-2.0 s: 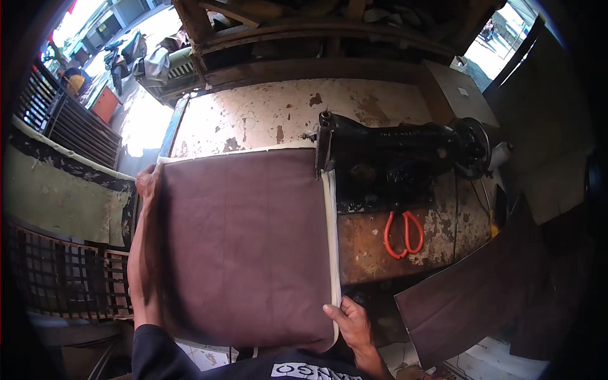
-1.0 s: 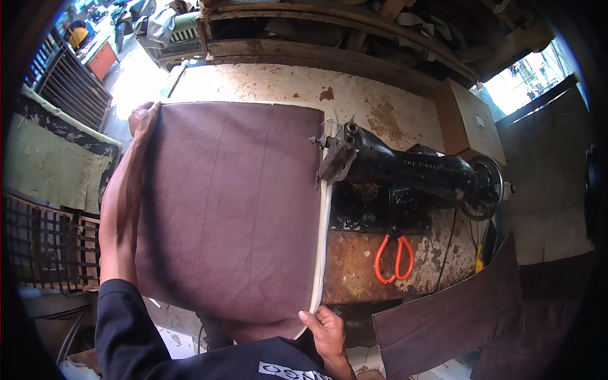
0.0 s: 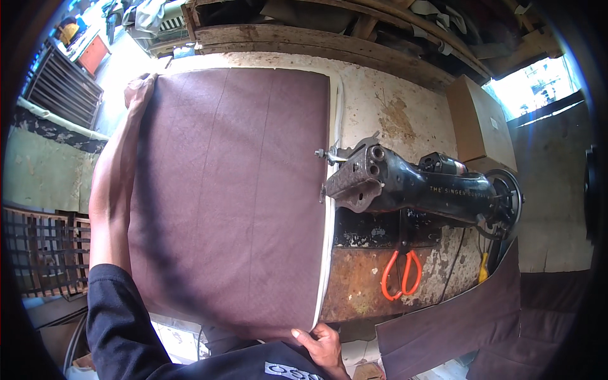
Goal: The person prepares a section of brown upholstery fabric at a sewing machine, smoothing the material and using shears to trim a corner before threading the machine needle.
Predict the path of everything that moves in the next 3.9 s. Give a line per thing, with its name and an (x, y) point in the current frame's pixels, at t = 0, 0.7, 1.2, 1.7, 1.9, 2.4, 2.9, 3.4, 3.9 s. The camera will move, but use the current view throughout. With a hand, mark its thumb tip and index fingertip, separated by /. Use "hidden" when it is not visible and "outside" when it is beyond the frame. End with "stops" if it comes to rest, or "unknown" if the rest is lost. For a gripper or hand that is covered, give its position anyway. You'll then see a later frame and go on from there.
brown upholstery fabric panel with white edging: (231, 195) (234, 183) (237, 178) (223, 183) (192, 195) (192, 214) (221, 181) (198, 210) (223, 180)
left hand: (154, 73)/(145, 75) (161, 60)/(153, 61) (180, 43)/(174, 50) (152, 102)/(146, 88) (152, 247)/(138, 217) (112, 225)/(113, 213) (143, 145)/(146, 127) (148, 146)/(146, 124) (152, 142)/(152, 119)
right hand: (294, 331)/(297, 332) (300, 333)/(297, 333) (302, 335)/(299, 336) (231, 282)/(235, 259) (158, 144)/(172, 104) (186, 320)/(167, 287) (283, 312)/(296, 292) (154, 304)/(133, 287) (124, 296)/(117, 283)

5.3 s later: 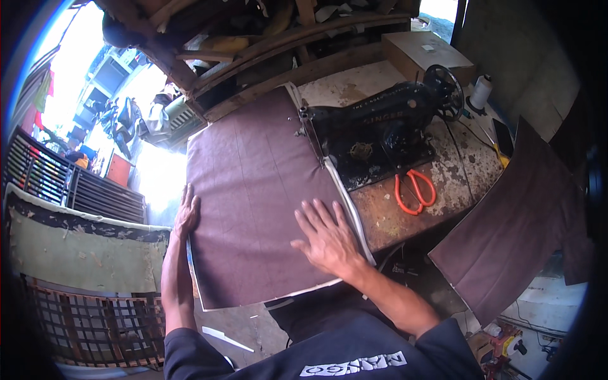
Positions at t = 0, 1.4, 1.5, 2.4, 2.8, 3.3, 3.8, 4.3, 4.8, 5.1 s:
brown upholstery fabric panel with white edging: (264, 199) (261, 185) (264, 181) (259, 172) (257, 162) (254, 159) (255, 152) (255, 146) (254, 140) (255, 140)
left hand: (194, 197)/(187, 185) (332, 204)/(327, 174) (331, 206)/(331, 178) (324, 203)/(332, 182) (325, 199)/(332, 182) (326, 194)/(333, 180) (328, 214)/(329, 203) (323, 202)/(332, 194) (319, 195)/(329, 186) (317, 192)/(325, 187)
right hand: (296, 244)/(302, 213) (302, 131)/(309, 132) (301, 128)/(307, 130) (293, 112)/(300, 113) (292, 108)/(299, 107) (290, 102)/(298, 102) (290, 100)/(297, 99) (284, 96)/(294, 91) (281, 91)/(291, 85) (280, 89)/(290, 85)

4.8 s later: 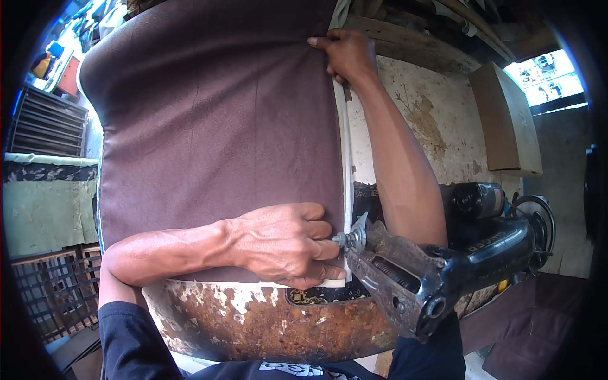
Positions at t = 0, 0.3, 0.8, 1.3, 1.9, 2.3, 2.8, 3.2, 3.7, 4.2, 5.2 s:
brown upholstery fabric panel with white edging: (223, 128) (223, 127) (221, 127) (221, 124) (211, 124) (198, 130) (175, 224) (204, 312) (206, 320) (223, 324) (215, 310)
left hand: (316, 285)/(333, 268) (315, 279)/(326, 267) (313, 271)/(330, 262) (313, 266)/(333, 259) (315, 258)/(311, 246) (226, 126)/(239, 95) (185, 217)/(169, 178) (265, 279)/(260, 242) (320, 282)/(328, 240) (342, 285)/(353, 244) (267, 251)/(264, 207)
right hand: (306, 40)/(323, 36) (306, 36)/(322, 35) (306, 33)/(319, 33) (307, 31)/(321, 32) (312, 26)/(322, 31) (359, 104)/(354, 123) (359, 155)/(344, 147) (383, 141)/(358, 125) (343, 148)/(337, 118) (368, 156)/(376, 127) (305, 350)/(307, 344)

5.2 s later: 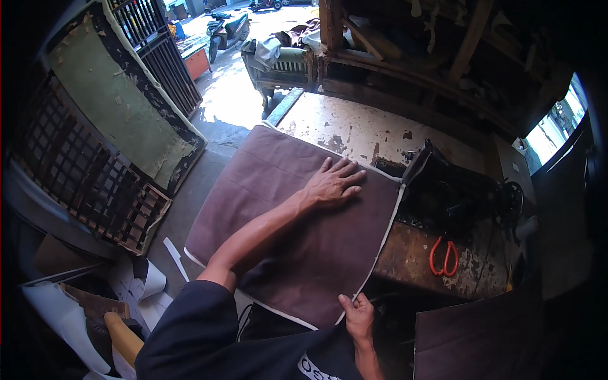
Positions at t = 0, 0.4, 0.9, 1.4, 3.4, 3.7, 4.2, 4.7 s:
brown upholstery fabric panel with white edging: (299, 223) (300, 226) (298, 221) (306, 223) (319, 199) (325, 191) (334, 177) (336, 165)
left hand: (358, 190)/(363, 171) (225, 164)/(226, 158) (220, 165)/(217, 171) (360, 239)/(374, 215) (259, 157)/(256, 142) (263, 147)/(261, 133) (273, 133)/(271, 122) (279, 126)/(276, 115)
right hand: (342, 295)/(343, 295) (355, 299)/(367, 299) (331, 218)/(350, 200) (361, 292)/(380, 289) (365, 290)/(358, 294) (369, 280)/(356, 288) (372, 271)/(381, 266) (370, 268)/(382, 253)

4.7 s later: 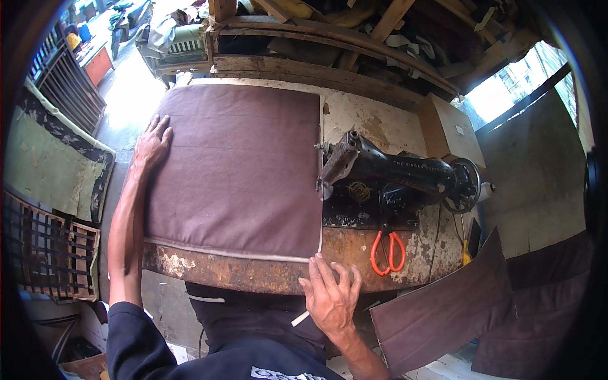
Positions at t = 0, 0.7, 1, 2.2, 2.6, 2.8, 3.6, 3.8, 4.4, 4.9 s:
brown upholstery fabric panel with white edging: (237, 166) (239, 149) (240, 142) (237, 135) (210, 159) (201, 178) (203, 169) (191, 168) (176, 178) (165, 185)
left hand: (168, 129)/(165, 115) (174, 115)/(170, 104) (174, 108)/(171, 98) (165, 106)/(162, 97) (133, 180)/(133, 167) (126, 222)/(116, 213) (275, 160)/(280, 140) (256, 153)/(260, 134) unknown
right hand: (304, 282)/(314, 262) (309, 259)/(318, 236) (310, 249)/(317, 225) (335, 205)/(339, 195) (366, 155)/(342, 142) (367, 155)/(346, 140) (483, 172)/(478, 176) (468, 224)/(463, 222) (473, 159)/(470, 159) (438, 200)/(437, 186)

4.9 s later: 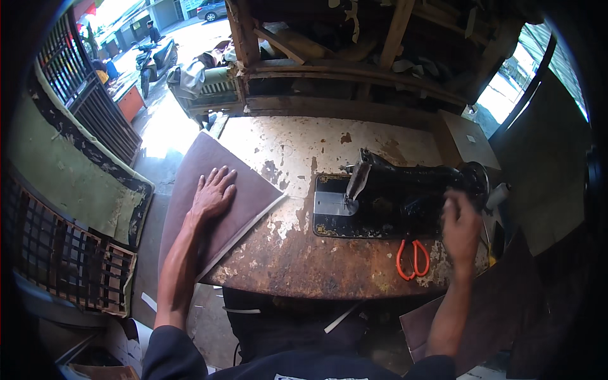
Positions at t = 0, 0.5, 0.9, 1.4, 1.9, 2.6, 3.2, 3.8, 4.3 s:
brown upholstery fabric panel with white edging: (211, 209) (213, 210) (212, 209) (211, 208) (208, 210) (251, 267) (309, 292) (312, 287) (309, 285)
orange-handled shears: (411, 248) (338, 270) (293, 229) (423, 274) (436, 270) stops
left hand: (232, 188)/(231, 172) (279, 191)/(277, 185) (276, 190)/(273, 185) (272, 191)/(274, 178) (235, 201)/(235, 183) (298, 229)/(299, 208) (337, 237)/(343, 215) (338, 231)/(343, 209) (339, 234)/(346, 211)
right hand: (453, 203)/(452, 191) (345, 271)/(335, 263) (299, 214)/(286, 226) (417, 275)/(434, 262) (199, 322)/(197, 300) (302, 334)/(295, 327) (401, 322)/(399, 322) (410, 301)/(415, 303) (360, 177)/(360, 158)

